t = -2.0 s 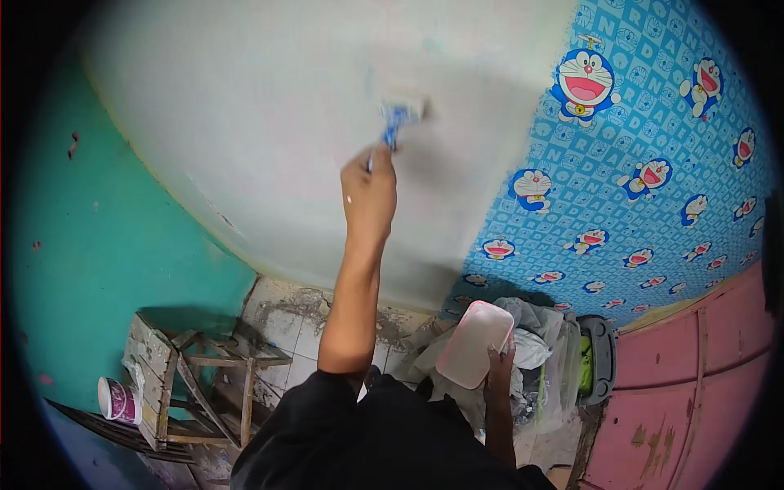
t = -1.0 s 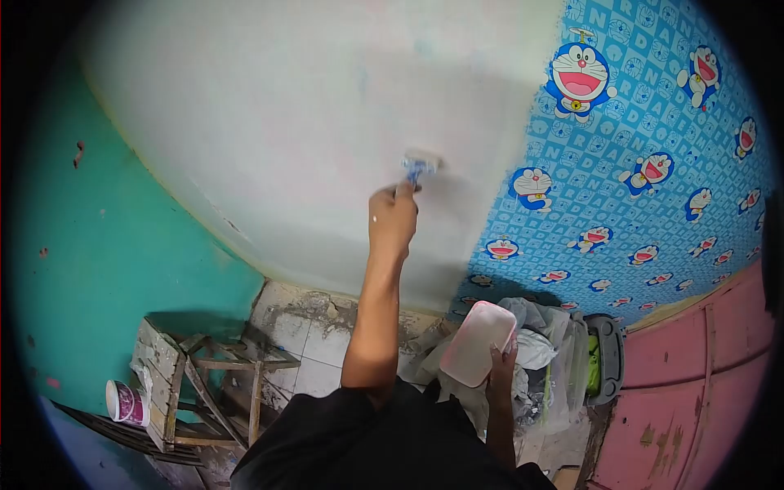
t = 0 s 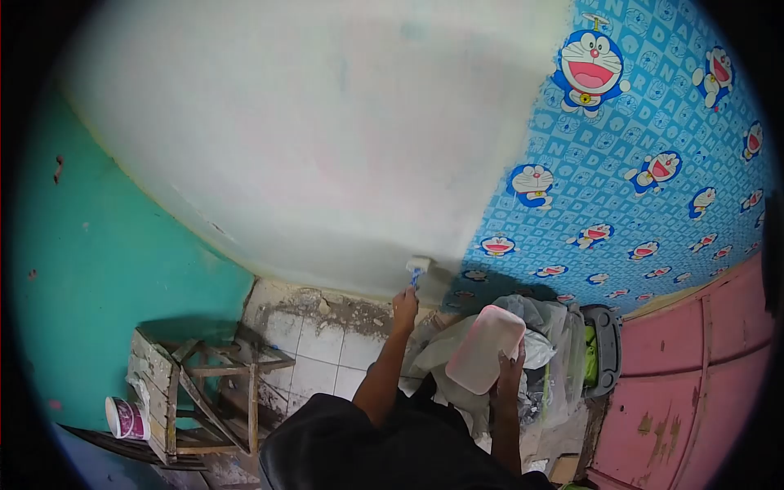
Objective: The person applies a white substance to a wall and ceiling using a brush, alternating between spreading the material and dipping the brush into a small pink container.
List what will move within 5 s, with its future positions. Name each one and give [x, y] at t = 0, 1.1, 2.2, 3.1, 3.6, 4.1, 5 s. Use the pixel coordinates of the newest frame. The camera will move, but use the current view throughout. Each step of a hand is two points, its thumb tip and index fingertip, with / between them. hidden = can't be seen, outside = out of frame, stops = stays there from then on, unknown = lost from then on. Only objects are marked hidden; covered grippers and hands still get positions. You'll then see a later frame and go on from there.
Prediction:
paintbrush with blue handle: [416, 272] [381, 248] [360, 245] [356, 283] [366, 296] [353, 286] [360, 214]
small pink rectangular container: [485, 349] [460, 343] [417, 315] [384, 313] [386, 316] [393, 309] [438, 297]
left hand: [410, 287]/[419, 290] [373, 265]/[383, 269] [335, 266]/[343, 273] [355, 259]/[350, 266] [367, 276]/[358, 282] [320, 263]/[325, 275] [338, 249]/[348, 258]
right hand: [500, 354]/[517, 339] [475, 349]/[494, 329] [431, 317]/[452, 297] [398, 313]/[417, 294] [400, 314]/[419, 297] [410, 311]/[427, 293] [455, 302]/[475, 287]

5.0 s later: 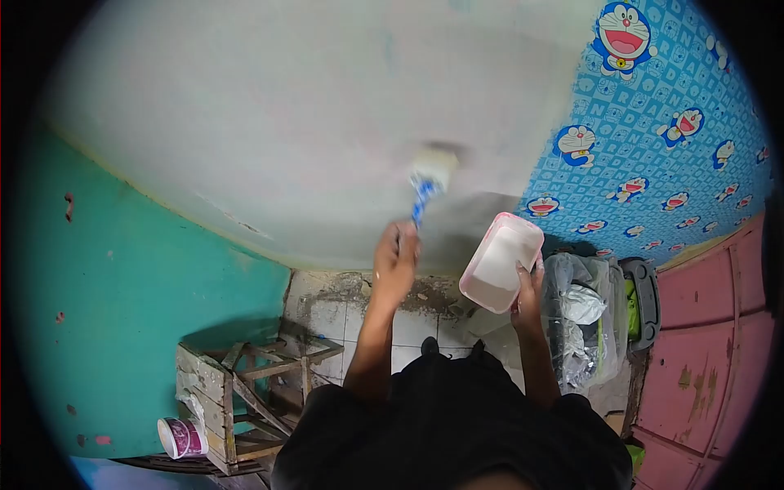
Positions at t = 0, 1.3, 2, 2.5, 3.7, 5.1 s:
paintbrush with blue handle: [426, 187] [371, 54] [422, 199] [381, 180] [375, 191] [280, 80]
small pink rectangular container: [501, 262] [509, 288] [519, 298] [496, 296] [495, 303] [484, 299]
left hand: [411, 226]/[419, 233] [338, 86]/[366, 84] [422, 231]/[427, 229] [370, 188]/[385, 198] [361, 201]/[375, 214] [253, 122]/[282, 125]
right hand: [520, 265]/[534, 248] [527, 289]/[539, 276] [535, 302]/[546, 284] [515, 300]/[522, 283] [512, 307]/[521, 291] [501, 302]/[512, 284]

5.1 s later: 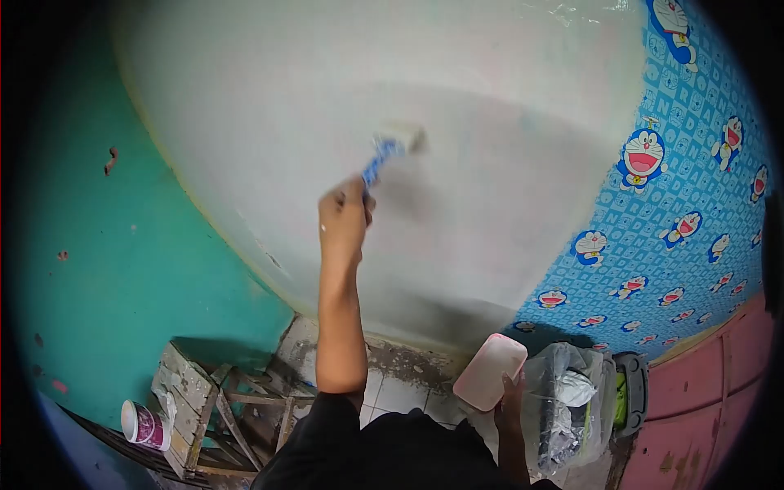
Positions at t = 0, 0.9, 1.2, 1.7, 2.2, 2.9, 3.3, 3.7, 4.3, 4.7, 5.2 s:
paintbrush with blue handle: [386, 149] [434, 318] [442, 278] [438, 132] [466, 217] [478, 274] [503, 166] [472, 296] [448, 295] [424, 260] [434, 325]
small pink rectangular container: [490, 371] [505, 369] [502, 369] [513, 364] [527, 366] [529, 373] [529, 375] [532, 380] [526, 384] [511, 382] [502, 388]
left hand: [356, 176]/[377, 187] [425, 326]/[429, 333] [433, 281]/[440, 292] [407, 159]/[426, 170] [461, 251]/[465, 268] [469, 283]/[473, 297] [492, 210]/[499, 220] [466, 319]/[468, 328] [436, 305]/[444, 315] [417, 285]/[426, 289] [425, 338]/[425, 343]
right hand: [506, 374]/[516, 361] [520, 373]/[532, 361] [519, 373]/[528, 362] [528, 367]/[537, 355] [542, 367]/[551, 355] [544, 375]/[551, 362] [544, 377]/[553, 362] [546, 384]/[556, 369] [540, 386]/[551, 370] [524, 382]/[535, 366] [515, 389]/[525, 374]

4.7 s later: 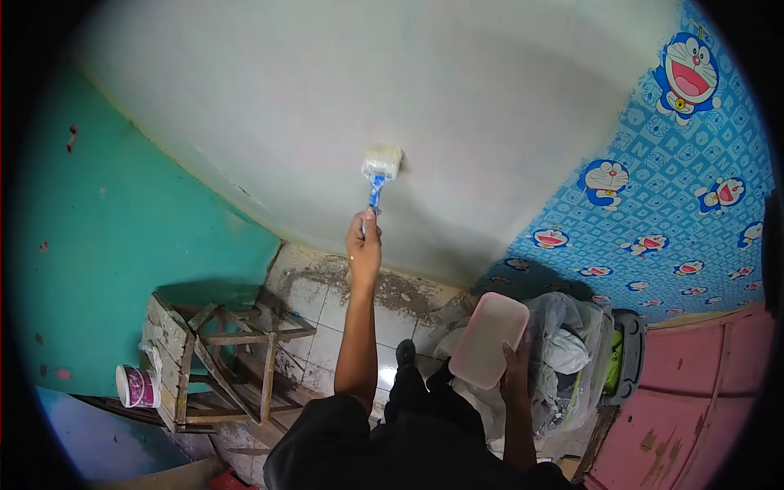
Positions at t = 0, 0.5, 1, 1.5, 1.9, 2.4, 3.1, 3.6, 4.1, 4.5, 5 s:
paintbrush with blue handle: [377, 181] [408, 257] [379, 297] [386, 333] [392, 340] [389, 330] [402, 344] [443, 298] [479, 261] [476, 270] [466, 290]
small pink rectangular container: [489, 341] [477, 347] [429, 346] [400, 356] [398, 360] [404, 359] [440, 353] [469, 346] [465, 368] [465, 367] [463, 373]
left hand: [367, 213]/[381, 218] [397, 272]/[398, 277] [349, 305]/[353, 302] [386, 319]/[372, 321] [399, 325]/[385, 326] [383, 302]/[374, 317] [378, 358]/[381, 361] [437, 318]/[436, 317] [472, 278]/[471, 286] [472, 281]/[472, 287] [463, 298]/[462, 303]
right hand: [504, 345]/[521, 324] [491, 352]/[508, 332] [444, 348]/[465, 327] [412, 360]/[437, 333] [415, 363]/[436, 339] [421, 363]/[441, 342] [457, 358]/[477, 346] [480, 353]/[502, 342] [474, 373]/[497, 361] [474, 371]/[493, 360] [470, 380]/[487, 368]

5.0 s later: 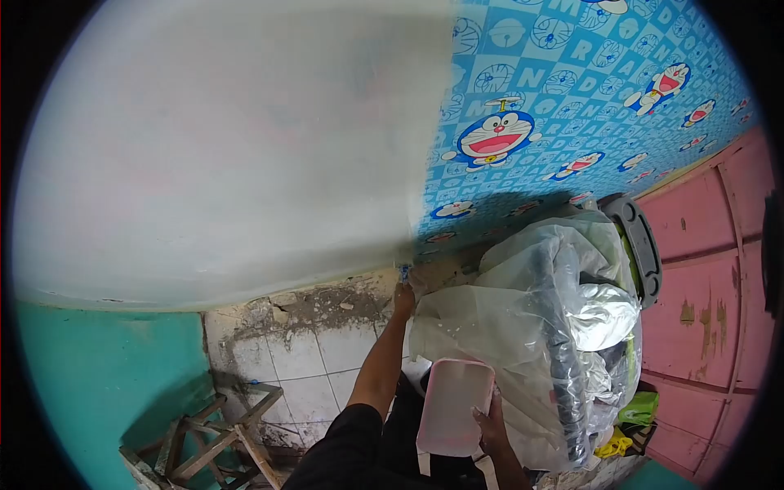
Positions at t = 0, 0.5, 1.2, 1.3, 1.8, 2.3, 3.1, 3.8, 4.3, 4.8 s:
paintbrush with blue handle: [404, 269] [401, 252] [380, 203] [387, 229] [398, 264] [380, 153] [391, 270] [359, 226] [375, 253] [343, 239]
small pink rectangular container: [456, 407] [462, 398] [458, 419] [457, 419] [451, 425] [457, 429] [463, 427] [447, 429] stops
left hand: [406, 282]/[408, 287] [401, 260]/[413, 267] [391, 242]/[407, 247] [394, 255]/[404, 259] [402, 278]/[410, 283] [385, 246]/[432, 259] [394, 283]/[402, 292] [360, 275]/[376, 282] [376, 274]/[388, 284] [349, 275]/[364, 282]
right hand: [470, 413]/[486, 380] [476, 405]/[493, 373] [473, 423]/[492, 382] [472, 423]/[490, 381] [468, 430]/[485, 388] [474, 434]/[491, 388] [479, 431]/[498, 388] [463, 433]/[482, 387] stops

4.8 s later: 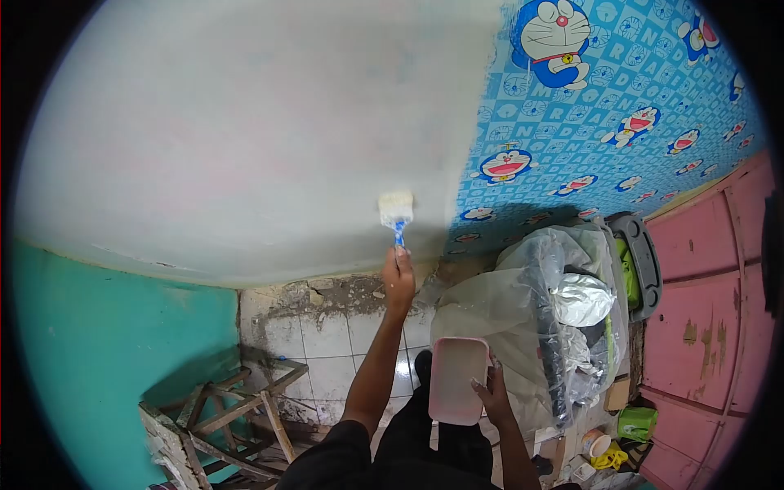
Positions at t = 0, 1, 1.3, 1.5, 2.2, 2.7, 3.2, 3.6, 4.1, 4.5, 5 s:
paintbrush with blue handle: [398, 225] [356, 305] [351, 397] [353, 444] [361, 470] [384, 459] [402, 435] [387, 353] [403, 239] [415, 261] [420, 259]
small pink rectangular container: [458, 381] [447, 380] [436, 395] [427, 401] [407, 430] [423, 432] [455, 398] [451, 367] [445, 372] [445, 378] [442, 380]
left hand: [400, 250]/[409, 257] [343, 345]/[353, 334] [323, 422]/[325, 395] [325, 450]/[328, 429] [358, 460]/[345, 457] [368, 450]/[364, 446] [365, 460]/[375, 454] [375, 384]/[381, 389] [401, 261]/[404, 267] [415, 273]/[416, 277] [419, 266]/[424, 272]
right hand: [472, 384]/[489, 351] [463, 386]/[485, 354] [455, 399]/[475, 360] [450, 408]/[468, 372] [435, 434]/[447, 395] [454, 437]/[462, 396] [481, 399]/[493, 363] [470, 373]/[490, 341] [456, 378]/[477, 354] [453, 383]/[469, 363] [449, 384]/[464, 363]

